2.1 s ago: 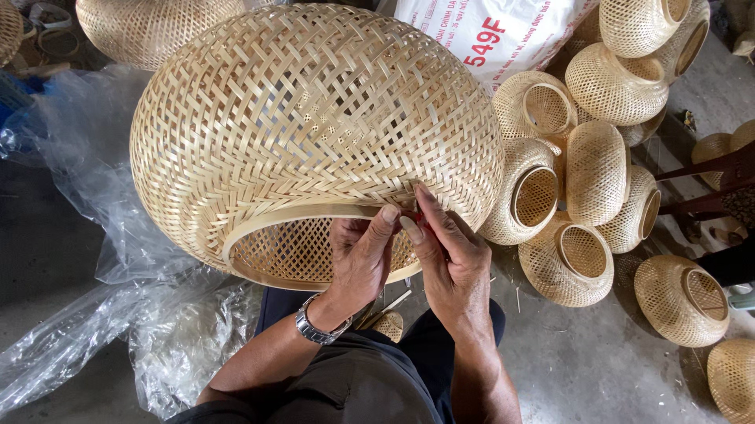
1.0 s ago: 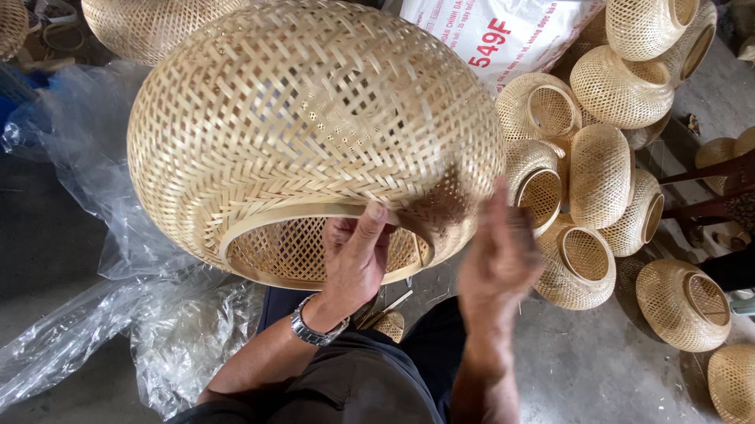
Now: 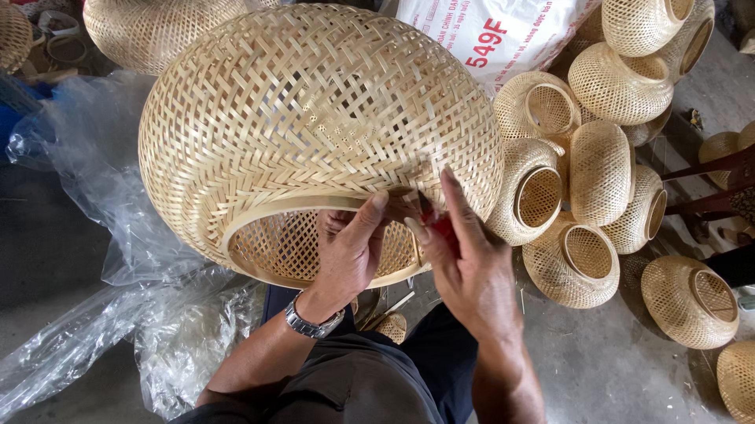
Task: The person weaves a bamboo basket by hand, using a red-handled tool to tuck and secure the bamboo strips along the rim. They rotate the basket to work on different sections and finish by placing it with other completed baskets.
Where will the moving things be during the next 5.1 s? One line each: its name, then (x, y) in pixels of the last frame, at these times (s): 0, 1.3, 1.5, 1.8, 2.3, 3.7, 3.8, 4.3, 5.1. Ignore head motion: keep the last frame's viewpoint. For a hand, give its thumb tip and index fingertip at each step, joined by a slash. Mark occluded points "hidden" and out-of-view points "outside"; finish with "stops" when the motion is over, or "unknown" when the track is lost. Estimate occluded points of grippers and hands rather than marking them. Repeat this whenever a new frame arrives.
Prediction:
red-handled knife tool: (446, 233) (451, 249) (454, 251) (452, 252) (440, 258) (435, 231) (436, 230) stops
left hand: (377, 201)/(385, 196) (382, 208)/(390, 199) (382, 208)/(389, 200) (385, 211)/(392, 199) (387, 211)/(395, 206) (388, 215)/(396, 203) (390, 214)/(400, 203) (390, 213)/(397, 203) (389, 214)/(388, 206)
right hand: (424, 228)/(450, 177) (412, 219)/(425, 176) (412, 220)/(427, 176) (415, 221)/(424, 181) (410, 219)/(421, 187) (414, 221)/(438, 175) (414, 221)/(436, 175) (434, 210)/(439, 188) (421, 224)/(448, 177)

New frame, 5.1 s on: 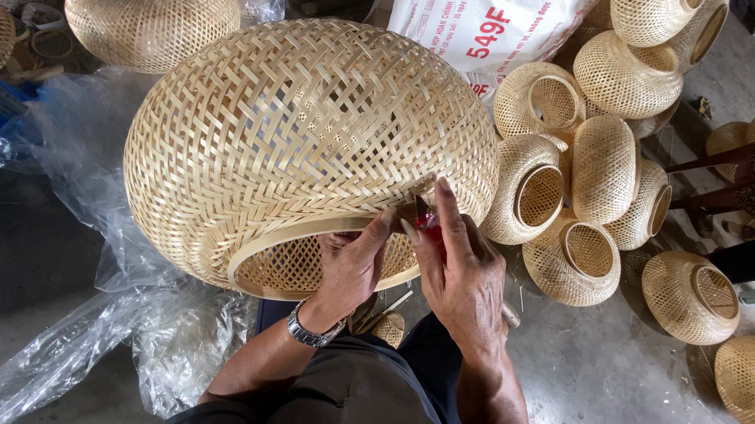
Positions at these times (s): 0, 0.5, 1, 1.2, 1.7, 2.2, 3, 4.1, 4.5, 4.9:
large woven bamboo basket: (311, 158) (311, 158) (310, 157) (309, 158) (309, 161) (309, 160) (328, 154) (343, 162) (342, 166) (333, 163)
red-handled knife tool: (439, 238) (458, 255) (440, 239) (434, 234) (434, 238) (446, 258) (501, 262) (496, 264) (494, 271) (455, 297)
left hand: (385, 221)/(384, 213) (388, 223)/(390, 210) (391, 228)/(398, 209) (390, 224)/(397, 214) (389, 222)/(389, 209) (391, 221)/(396, 210) (361, 193)/(360, 188) (349, 177)/(356, 169) (350, 182)/(358, 166) (349, 186)/(354, 191)
right hand: (418, 232)/(445, 184) (417, 228)/(428, 190) (425, 233)/(457, 189) (413, 229)/(438, 182) (413, 233)/(433, 188) (408, 227)/(419, 197) (508, 210)/(493, 228) (439, 235)/(457, 184) (431, 235)/(441, 186) (399, 255)/(394, 227)

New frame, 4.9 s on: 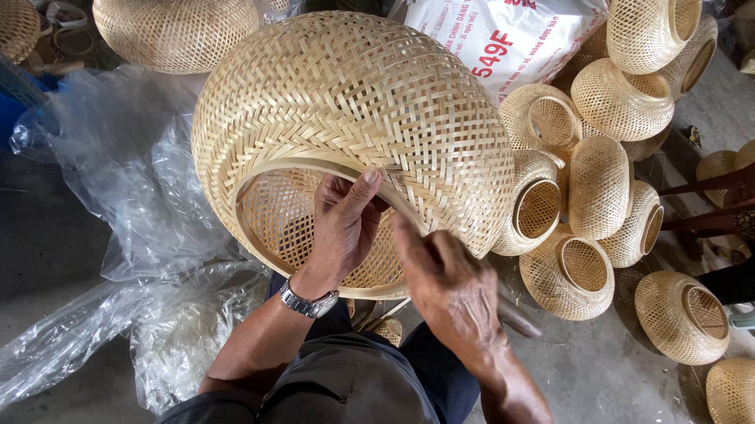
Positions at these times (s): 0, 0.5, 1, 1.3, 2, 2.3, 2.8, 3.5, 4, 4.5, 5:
large woven bamboo basket: (353, 154) (349, 156) (371, 168) (336, 142) (340, 146) (359, 156) (376, 159) (414, 180) (576, 244) outside outside
red-handled knife tool: (462, 283) (490, 254) (486, 251) (483, 250) (478, 248) (461, 245) (482, 245) (507, 221) (676, 320) outside outside
left hand: (367, 176)/(370, 181) (373, 181)/(383, 175) (399, 197)/(403, 187) (428, 200)/(426, 197) (440, 231)/(445, 222) (443, 232)/(464, 231) (469, 250)/(476, 242) (478, 265)/(482, 244) (390, 259)/(385, 248) (377, 294)/(376, 287) (391, 283)/(387, 278)
right hand: (410, 243)/(407, 216) (434, 222)/(453, 177) (528, 206)/(532, 179) (483, 204)/(491, 173) (447, 226)/(470, 193) (416, 221)/(446, 186) (436, 215)/(462, 192) (470, 189)/(480, 185) (658, 279)/(663, 275) outside outside

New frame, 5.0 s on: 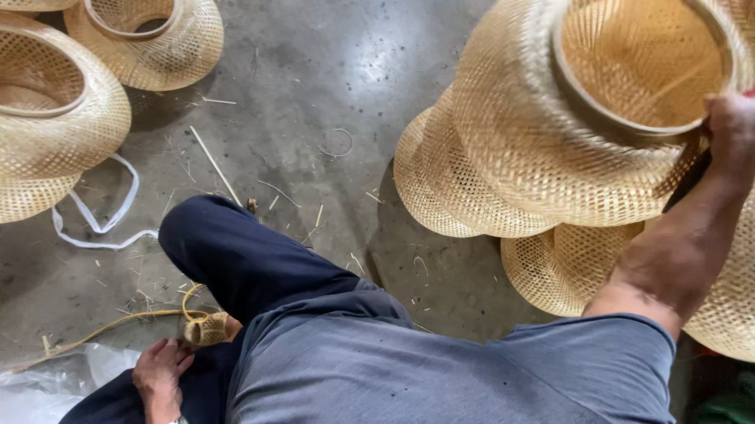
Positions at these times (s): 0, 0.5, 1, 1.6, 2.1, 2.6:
large woven bamboo basket: (608, 94) (590, 139) (595, 128) (573, 131) hidden hidden
red-handled knife tool: (705, 163) hidden hidden (578, 190) (229, 240) outside
left hand: (171, 330)/(171, 327) (163, 331)/(162, 329) (150, 335)/(149, 334) (164, 341)/(161, 336) (275, 295)/(272, 275) outside
right hand: (704, 81)/(705, 91) (619, 152)/(645, 138) (571, 147)/(618, 142) (548, 130)/(585, 108) (208, 240)/(203, 245) (218, 232)/(225, 204)

